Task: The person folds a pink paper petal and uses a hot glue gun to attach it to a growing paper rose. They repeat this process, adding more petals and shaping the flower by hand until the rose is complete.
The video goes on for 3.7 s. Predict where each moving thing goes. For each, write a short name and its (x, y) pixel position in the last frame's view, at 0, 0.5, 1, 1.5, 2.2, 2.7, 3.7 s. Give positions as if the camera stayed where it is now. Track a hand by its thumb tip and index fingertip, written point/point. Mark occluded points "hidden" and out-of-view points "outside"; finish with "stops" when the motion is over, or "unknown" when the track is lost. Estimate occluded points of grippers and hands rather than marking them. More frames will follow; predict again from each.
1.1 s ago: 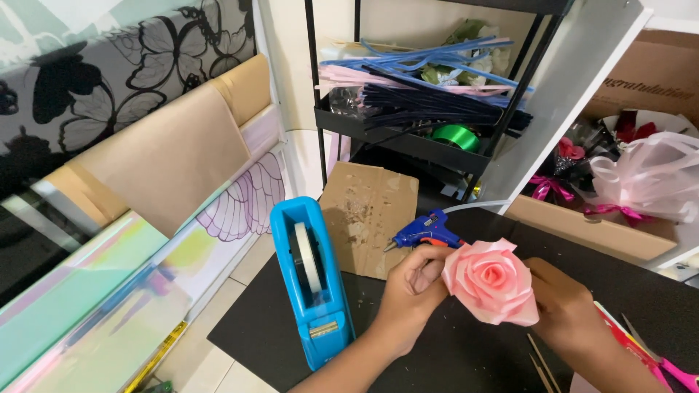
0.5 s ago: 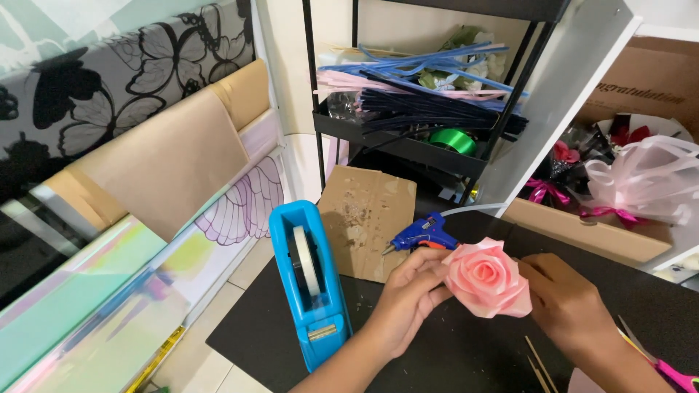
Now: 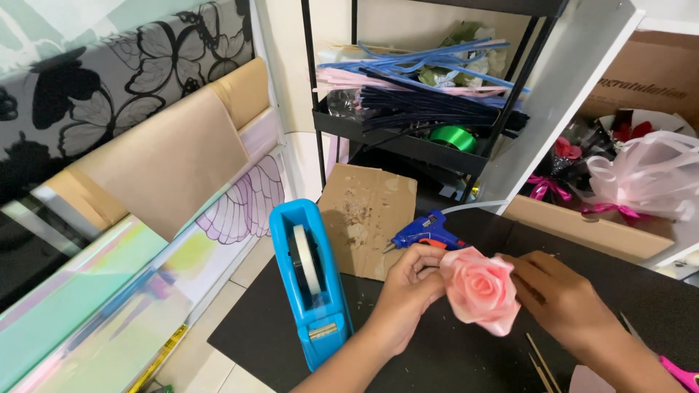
pink rose on a wooden stick: (481, 288) (485, 290) (481, 289) (476, 290) (471, 298) (477, 291) (500, 280)
left hand: (456, 274)/(451, 259) (465, 278)/(460, 262) (446, 267)/(451, 271) (466, 285)/(451, 263) (458, 276)/(462, 269) (460, 272)/(459, 261) (473, 291)/(476, 272)
right hand: (514, 284)/(499, 257) (512, 289)/(498, 271) (510, 292)/(499, 275) (508, 285)/(498, 266) (505, 290)/(496, 269) (510, 285)/(500, 273) (507, 306)/(522, 250)

